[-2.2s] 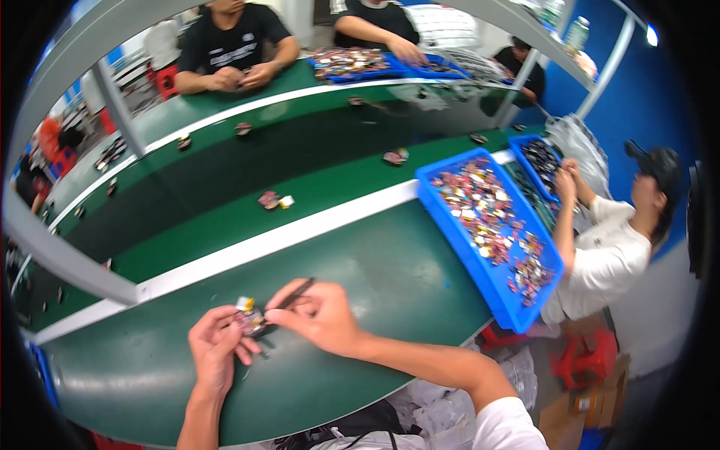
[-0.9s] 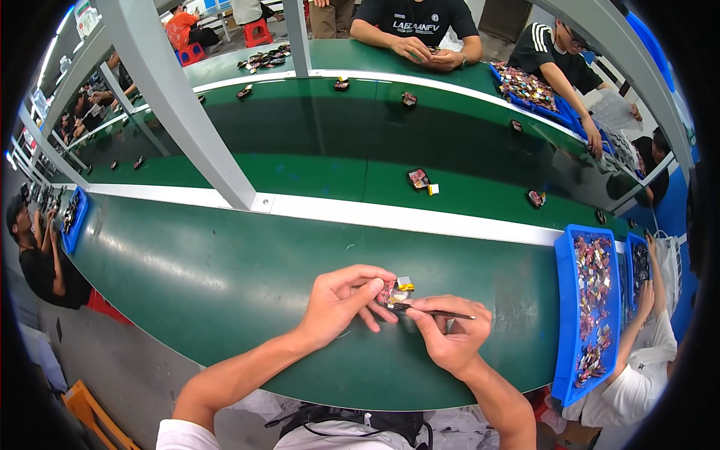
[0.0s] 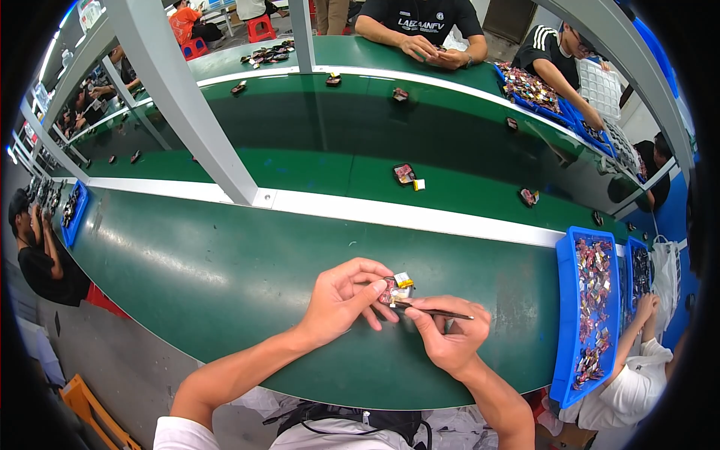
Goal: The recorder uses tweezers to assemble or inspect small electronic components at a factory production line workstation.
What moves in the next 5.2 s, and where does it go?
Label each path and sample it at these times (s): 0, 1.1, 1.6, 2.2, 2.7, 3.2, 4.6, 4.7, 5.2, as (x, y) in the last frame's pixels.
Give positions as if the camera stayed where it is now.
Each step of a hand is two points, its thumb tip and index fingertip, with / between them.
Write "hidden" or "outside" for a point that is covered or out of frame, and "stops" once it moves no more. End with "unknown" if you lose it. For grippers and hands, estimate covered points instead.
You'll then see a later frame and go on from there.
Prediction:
black tweezers: (436, 312) (441, 308) (442, 316) (439, 305) (437, 310) (429, 324) (445, 296) (450, 289) (439, 293)
small black electronic module with battery: (396, 291) hidden (396, 291) (396, 288) (398, 290) (399, 292) (412, 256) (409, 209) (393, 182)
small black electronic module with battery: (405, 174) (405, 174) (405, 174) (405, 174) (405, 174) (405, 174) (405, 174) (405, 174) (359, 171)
right hand: (411, 308)/(418, 303) (416, 304)/(423, 299) (413, 308)/(418, 306) (414, 305)/(422, 297) (413, 308)/(419, 301) (411, 315)/(406, 318) (424, 294)/(430, 291) (432, 286)/(441, 280) (427, 287)/(434, 284)

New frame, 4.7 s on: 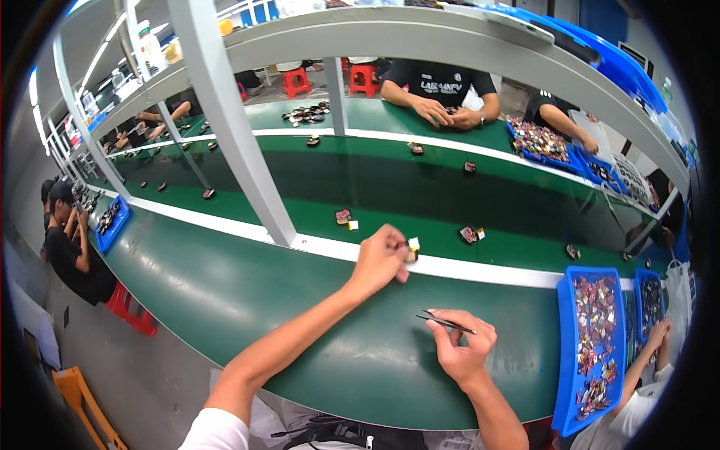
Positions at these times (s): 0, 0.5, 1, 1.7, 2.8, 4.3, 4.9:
black tweezers: (447, 323) (438, 326) (440, 326) (455, 322) (453, 322) (464, 331) (462, 337)
small black electronic module with battery: (408, 251) (354, 223) stops
small black electronic module with battery: (344, 217) (341, 220) (339, 223) (381, 277) (417, 316) (434, 318) (434, 320)
left hand: (405, 248)/(403, 243) (347, 207)/(344, 205) (328, 212)/(332, 208) (371, 268)/(369, 269) (409, 318)/(407, 312) (421, 318)/(427, 310) (425, 319)/(431, 312)
right hand: (432, 320)/(439, 315) (428, 322)/(433, 318) (429, 324)/(435, 320) (441, 323)/(447, 317) (436, 325)/(438, 319) (443, 333)/(450, 327) (442, 337)/(448, 333)

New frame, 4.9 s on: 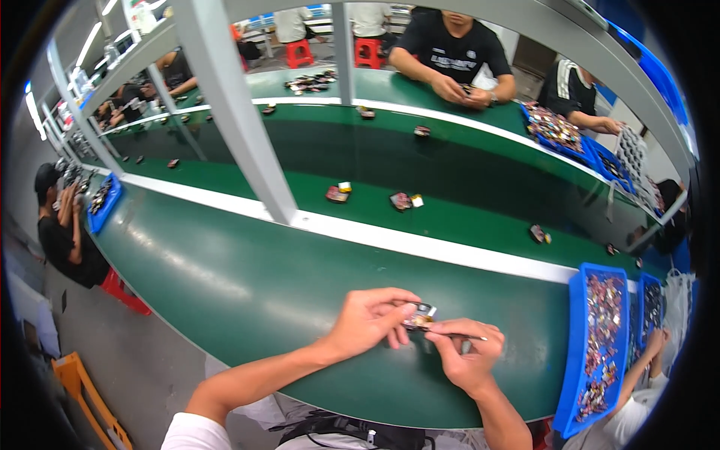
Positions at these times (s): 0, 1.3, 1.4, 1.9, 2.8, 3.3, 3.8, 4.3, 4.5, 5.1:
black tweezers: (452, 334) (473, 317) (470, 316) (458, 320) (470, 311) (472, 318) (470, 316) (473, 313) (476, 312) (481, 311)
small black electronic module with battery: (420, 316) (462, 244) (464, 237) (457, 221) stops
small black electronic module with battery: (404, 201) (404, 201) (404, 201) (385, 194) (427, 301) (437, 315) (438, 315) (442, 316) (441, 316) (459, 312)
left hand: (412, 309)/(420, 301) (454, 244)/(452, 237) (462, 233)/(459, 226) (379, 189)/(369, 185) (406, 288)/(406, 285) (423, 305)/(422, 302) (426, 308)/(426, 305) (428, 310)/(429, 303) (428, 308)/(431, 303) (429, 309)/(439, 296)
right hand: (430, 331)/(436, 328) (457, 314)/(465, 311) (456, 312)/(464, 309) (446, 316)/(454, 313) (455, 312)/(459, 311) (456, 321)/(462, 316) (454, 319)/(459, 316) (456, 319)/(460, 313) (459, 316)/(462, 310) (467, 314)/(470, 310)

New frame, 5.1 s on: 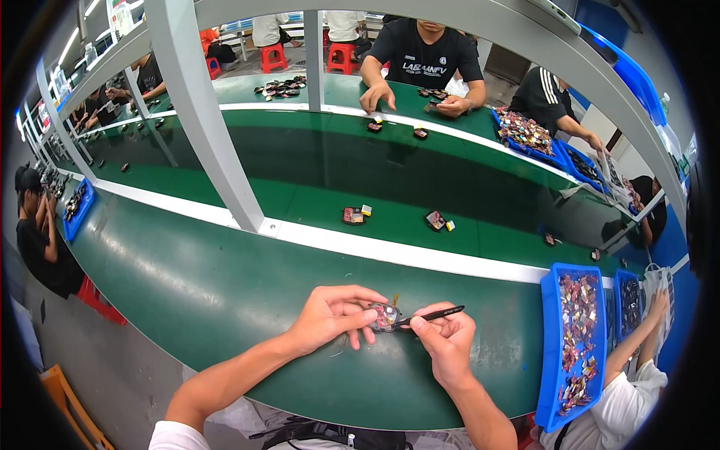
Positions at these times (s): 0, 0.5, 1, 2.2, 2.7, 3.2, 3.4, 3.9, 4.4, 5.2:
black tweezers: (431, 316) (430, 327) (426, 335) (421, 332) (416, 337) (412, 352) (409, 353) (427, 331) (431, 318) (425, 323)
small black electronic module with battery: (386, 316) (388, 317) (387, 317) (384, 320) (382, 318) (382, 318) (375, 323) (384, 307) (401, 228) (401, 228)
small black electronic module with battery: (436, 220) (436, 220) (436, 220) (436, 220) (436, 220) (436, 220) (436, 220) (436, 220) (436, 220) (338, 236)
left hand: (374, 314)/(385, 301) (372, 312)/(385, 302) (373, 310)/(386, 304) (375, 316)/(385, 306) (373, 313)/(383, 304) (378, 323)/(381, 307) (376, 322)/(381, 309) (392, 297)/(393, 288) (426, 214)/(412, 202) (347, 210)/(340, 214)
right hand: (416, 319)/(419, 315) (407, 329)/(414, 322) (403, 332)/(410, 328) (401, 332)/(408, 328) (396, 335)/(404, 332) (391, 340)/(391, 341) (389, 342)/(388, 341) (407, 326)/(411, 328) (417, 315)/(424, 309) (413, 319)/(418, 316)

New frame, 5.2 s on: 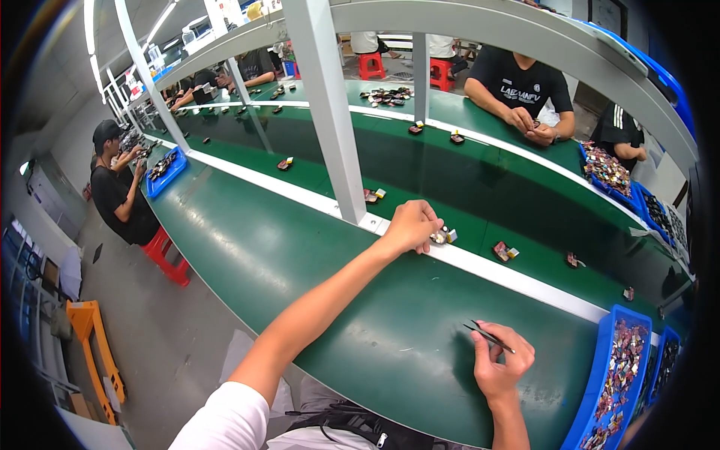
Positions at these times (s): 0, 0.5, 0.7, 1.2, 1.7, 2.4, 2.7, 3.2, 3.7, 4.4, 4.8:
black tweezers: (489, 337) (506, 332) (499, 335) (497, 337) (502, 335) (501, 333) (502, 333) (507, 335) (515, 350) (521, 348) (524, 355)
small black electronic module with battery: (442, 235) (443, 300) (455, 301) (476, 310) (482, 310) (482, 316) (483, 319) (486, 324) (494, 330) (504, 331) (507, 336)
left hand: (440, 221)/(432, 224) (450, 293)/(449, 297) (448, 302)/(449, 303) (456, 317)/(457, 311) (461, 318)/(460, 310) (462, 324)/(463, 313) unknown
right hand: (479, 332)/(485, 330) (493, 331)/(500, 329) (483, 333)/(490, 330) (480, 338)/(486, 332) (486, 333)/(490, 329) (489, 332)/(490, 328) (490, 333)/(491, 329) (494, 335)/(495, 331) (494, 343)/(502, 340) (504, 346)/(512, 341) (505, 351)/(513, 346)

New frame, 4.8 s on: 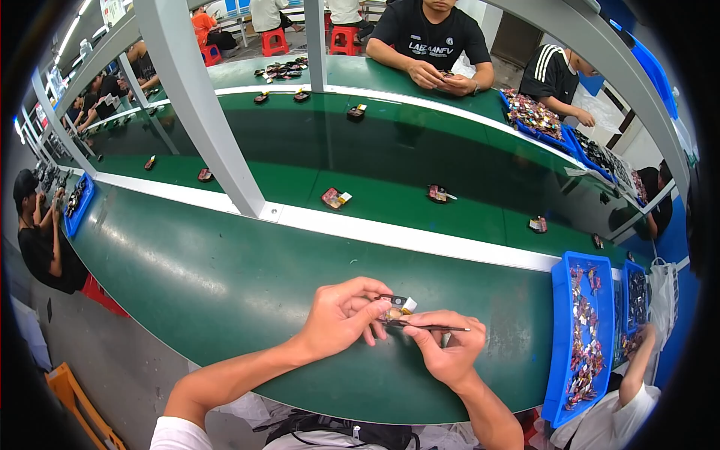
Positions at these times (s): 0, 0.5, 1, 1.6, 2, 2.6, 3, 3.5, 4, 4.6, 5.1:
black tweezers: (433, 327) (434, 341) (445, 333) (467, 303) (463, 304) (461, 307) (473, 305) stops
small black electronic module with battery: (395, 310) (399, 309) (415, 297) (425, 209) stops
small black electronic module with battery: (439, 193) (439, 193) (439, 193) (439, 193) (439, 193) (425, 190) (430, 203) (416, 267) (423, 279) (446, 296) (452, 299)
left hand: (384, 304)/(389, 294) (392, 304)/(396, 293) (412, 295)/(411, 287) (367, 166)/(359, 165) (332, 153)/(331, 149) (417, 176)/(407, 180) (415, 185)/(408, 188) (406, 255)/(407, 250) (417, 271)/(418, 264) (430, 292)/(432, 280) (437, 300)/(440, 286)
right hand: (407, 325)/(415, 318) (413, 327)/(414, 333) (426, 320)/(428, 320) (454, 298)/(463, 294) (449, 302)/(458, 298) (449, 307)/(457, 300) (460, 303)/(469, 299) (463, 300)/(469, 297) (465, 305)/(472, 300) (458, 310)/(464, 303) (461, 309)/(466, 301)

